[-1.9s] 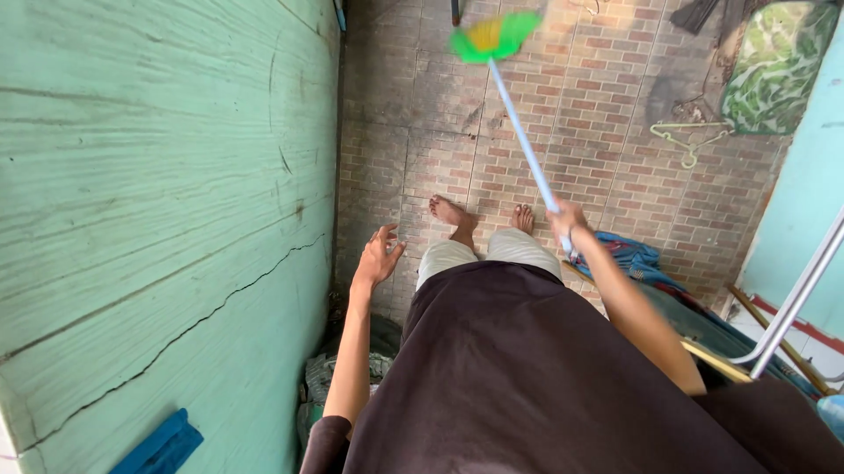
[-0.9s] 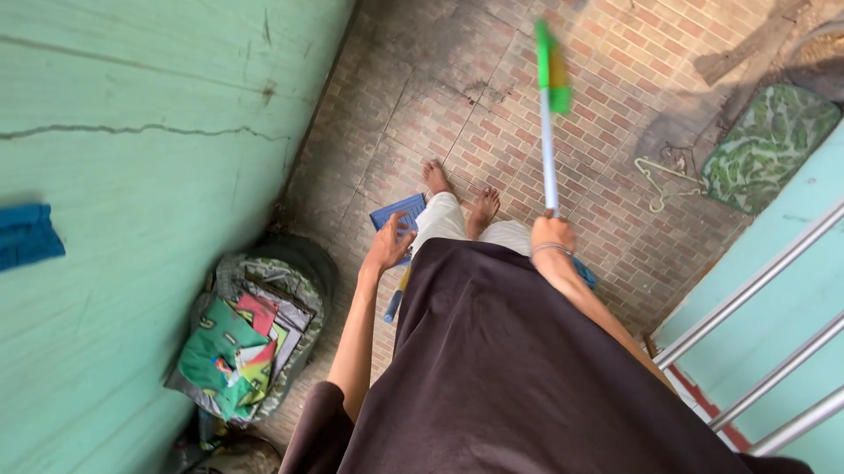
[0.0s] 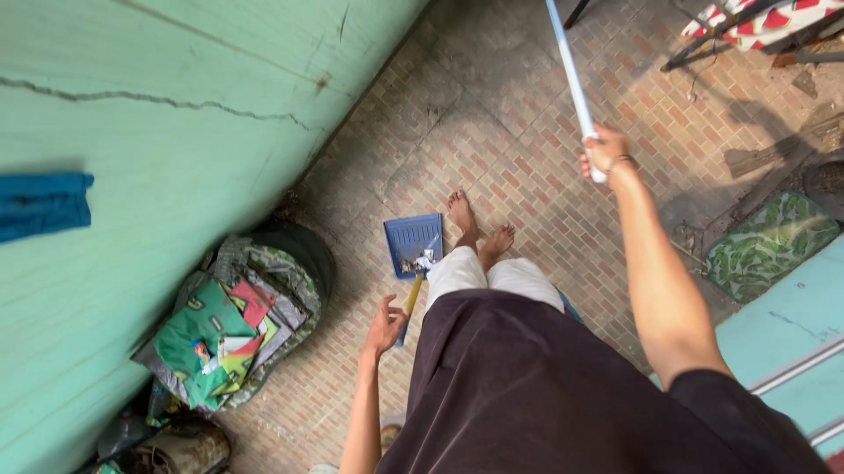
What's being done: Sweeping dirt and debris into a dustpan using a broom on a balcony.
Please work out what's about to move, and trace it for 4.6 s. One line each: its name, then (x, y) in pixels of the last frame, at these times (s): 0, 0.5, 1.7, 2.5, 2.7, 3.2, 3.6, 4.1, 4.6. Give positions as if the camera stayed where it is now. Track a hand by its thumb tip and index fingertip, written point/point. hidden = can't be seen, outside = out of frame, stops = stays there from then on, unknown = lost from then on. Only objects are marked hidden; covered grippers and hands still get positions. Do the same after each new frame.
green broom with pale blue handle: (566, 55) (565, 162) (567, 173) (566, 184) (600, 173) (633, 118) (594, 223) (448, 202) (552, 265)
blue dustpan with yellow handle: (415, 248) (415, 248) (415, 248) (415, 248) (415, 248) (415, 248) (415, 248) (435, 271) (434, 274)
left hand: (405, 311)/(393, 293) (412, 243)/(402, 227) (406, 229)/(400, 211) (418, 239)/(410, 221) (439, 228)/(432, 208) (424, 265)/(415, 244) (426, 317)/(396, 297) (434, 347)/(402, 340) (417, 339)/(415, 335)
right hand: (583, 142)/(584, 124) (601, 281)/(606, 260) (596, 311)/(601, 293) (584, 307)/(590, 289) (619, 327)/(629, 305) (610, 237)/(619, 222) (603, 328)/(608, 309) (511, 268)/(508, 251) (631, 383)/(631, 358)

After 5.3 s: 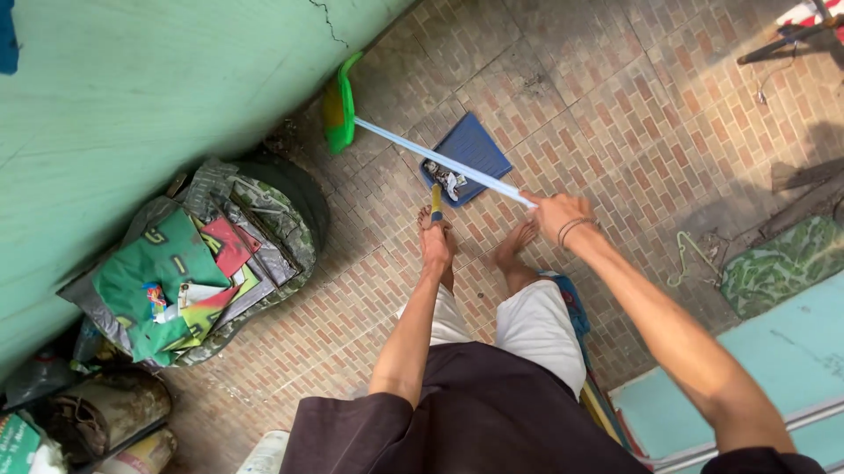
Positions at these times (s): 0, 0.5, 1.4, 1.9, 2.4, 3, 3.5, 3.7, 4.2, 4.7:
green broom with pale blue handle: (425, 153) (596, 140) (553, 77) (653, 90) (607, 9) (643, 71) (577, 119) (587, 121) (634, 135) (583, 114)
blue dustpan with yellow handle: (462, 163) (453, 165) (457, 150) (468, 111) (460, 110) (455, 119) (471, 76) (466, 68) (470, 51) (486, 53)
left hand: (449, 229)/(450, 223) (445, 220)/(446, 216) (436, 184)/(434, 177) (445, 147)/(444, 140) (448, 135)/(446, 129) (449, 113)/(448, 110) (467, 74)/(468, 67) (455, 53)/(458, 49) (472, 29)/(474, 23) (475, 29)/(477, 23)
right hand: (536, 203)/(523, 187) (699, 255)/(695, 229) (625, 188)/(622, 168) (698, 243)/(703, 218) (646, 142)/(642, 128) (657, 234)/(659, 214) (553, 246)/(568, 229) (572, 268)/(587, 252) (611, 261)/(629, 257) (597, 242)/(609, 221)

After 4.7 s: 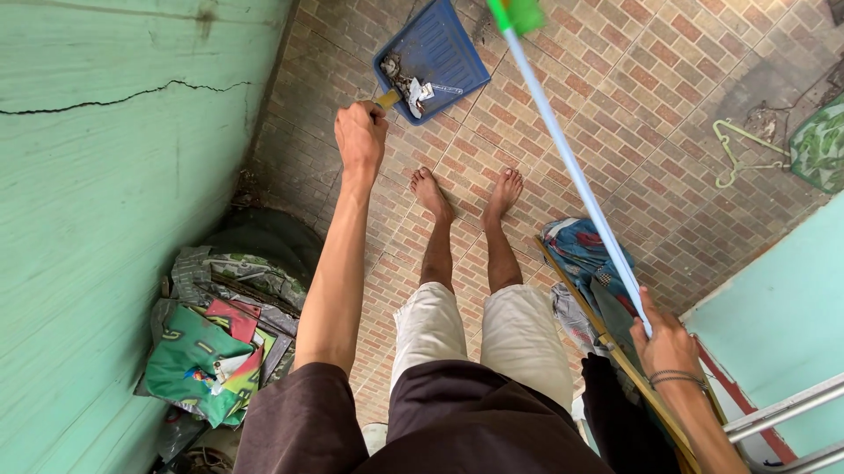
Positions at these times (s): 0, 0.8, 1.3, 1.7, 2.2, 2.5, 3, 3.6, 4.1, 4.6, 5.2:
green broom with pale blue handle: (562, 147) (544, 137) (580, 136) (519, 196) (624, 147) (660, 150) (656, 160) (567, 82) (534, 179) (478, 34) (554, 247)
blue dustpan with yellow handle: (427, 65) (398, 78) (390, 85) (402, 95) (416, 65) (460, 55) (472, 55) (401, 81) (371, 135) (357, 144) (347, 219)
left hand: (379, 121)/(377, 114) (350, 143)/(350, 136) (346, 159)/(347, 153) (352, 171)/(349, 161) (391, 224)/(381, 218) (445, 219)/(435, 208) (460, 222)/(446, 210) (404, 226)/(388, 219) (358, 237)/(358, 222) (338, 238)/(340, 224) (350, 318)/(357, 304)
right hand: (636, 322)/(646, 287) (655, 310)/(662, 274) (673, 341)/(683, 304) (644, 358)/(646, 325) (674, 341)/(686, 314) (680, 340)/(686, 315) (670, 339)/(676, 316) (582, 190)/(588, 157) (582, 345)/(591, 315) (532, 197)/(537, 156) (635, 429)/(639, 392)

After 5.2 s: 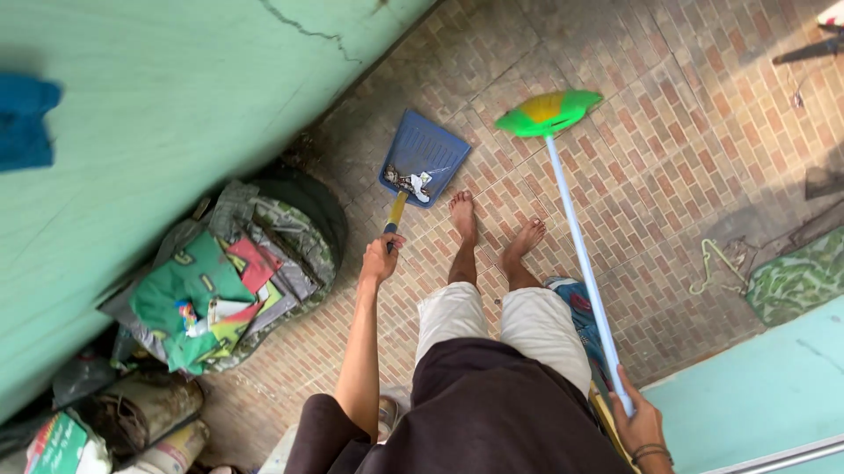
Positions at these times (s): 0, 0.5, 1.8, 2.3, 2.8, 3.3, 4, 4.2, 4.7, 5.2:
green broom with pale blue handle: (578, 237) (409, 223) (524, 267) (617, 228) (545, 112) (571, 153) (523, 137) (519, 188) (589, 190) (507, 193)
blue dustpan with yellow handle: (422, 163) (358, 271) (370, 326) (385, 311) (378, 216) (406, 78) (471, 34) (484, 36) (499, 45) (499, 49)
left hand: (393, 248)/(402, 239) (333, 376)/(342, 365) (322, 470)/(327, 457) (333, 431)/(338, 420) (312, 334)/(319, 324) (365, 168)/(370, 164) (398, 100)/(408, 102) (398, 91)/(409, 92) (425, 66)/(434, 65) (429, 57)/(436, 56)
right hand: (612, 395)/(621, 366) (515, 302)/(501, 281) (622, 316)/(642, 327) (730, 360)/(725, 331) (603, 230)/(602, 217) (586, 303)/(596, 280) (481, 278)/(497, 263) (470, 327)/(484, 317) (519, 318)/(542, 310) (489, 339)/(507, 322)

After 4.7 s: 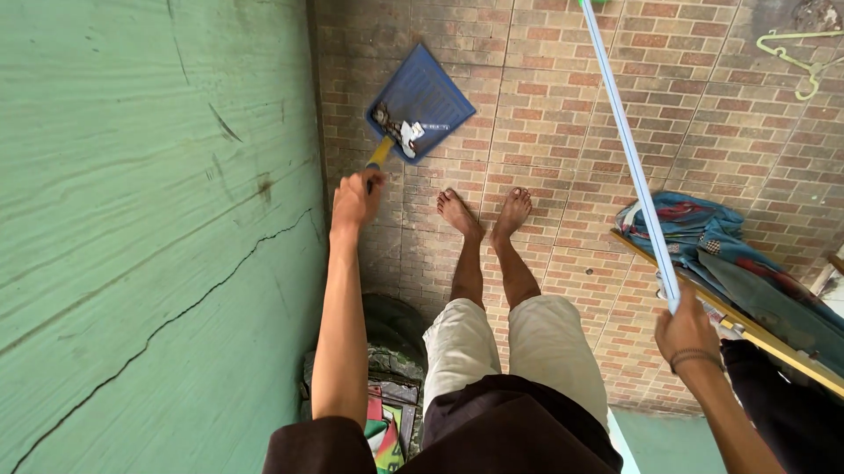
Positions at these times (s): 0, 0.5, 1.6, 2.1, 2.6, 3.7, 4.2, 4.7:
green broom with pale blue handle: (622, 129) (542, 201) (596, 170) (526, 205) (512, 183) (541, 156) (592, 104) (515, 55)
blue dustpan with yellow handle: (417, 109) (422, 106) (401, 130) (401, 132) (392, 132) (404, 144) (419, 101) (403, 92)
left hand: (376, 183)/(383, 174) (376, 167)/(380, 161) (353, 197)/(359, 187) (357, 206)/(361, 195) (364, 209)/(364, 198) (403, 265)/(393, 271) (450, 250)/(437, 245) (447, 250)/(433, 247)
right hand: (664, 313)/(684, 285) (648, 363)/(654, 327) (674, 358)/(688, 318) (674, 373)/(667, 327) (658, 329)/(652, 287) (672, 328)/(672, 287) (659, 243)/(655, 201) (539, 111)/(529, 98)

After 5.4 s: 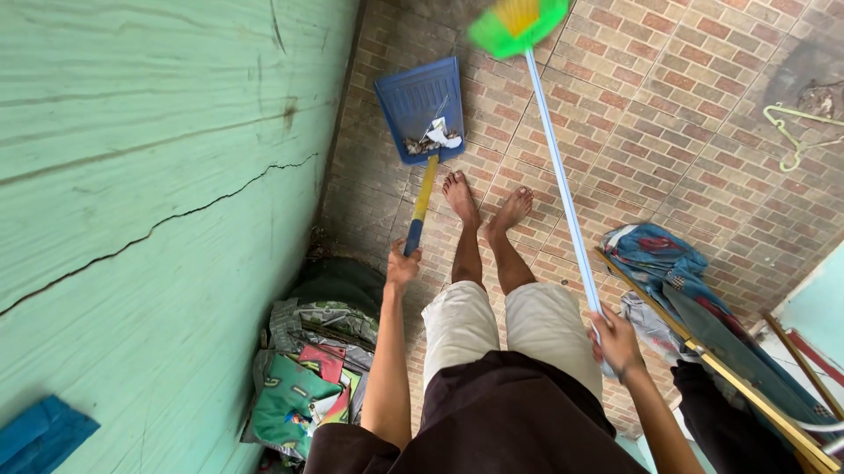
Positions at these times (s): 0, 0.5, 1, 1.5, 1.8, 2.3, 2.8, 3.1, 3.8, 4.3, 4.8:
green broom with pale blue handle: (559, 171) (500, 190) (642, 167) (716, 170) (673, 156) outside outside outside outside outside outside
blue dustpan with yellow handle: (423, 116) (394, 203) (387, 196) (452, 143) (505, 132) (585, 66) outside outside outside outside outside
left hand: (419, 248)/(404, 240) (353, 348)/(337, 326) (341, 330)/(308, 300) (361, 302)/(326, 263) (384, 280)/(349, 234) (437, 202)/(404, 150) (574, 62)/(551, 7) (622, 29)/outside (635, 12)/outside outside outside
right hand: (593, 317)/(589, 306) (596, 310)/(588, 298) (728, 295)/(728, 267) (761, 356)/(767, 319) (766, 298)/(750, 267) outside outside outside (797, 183)/(797, 178) outside (813, 177)/(812, 169)

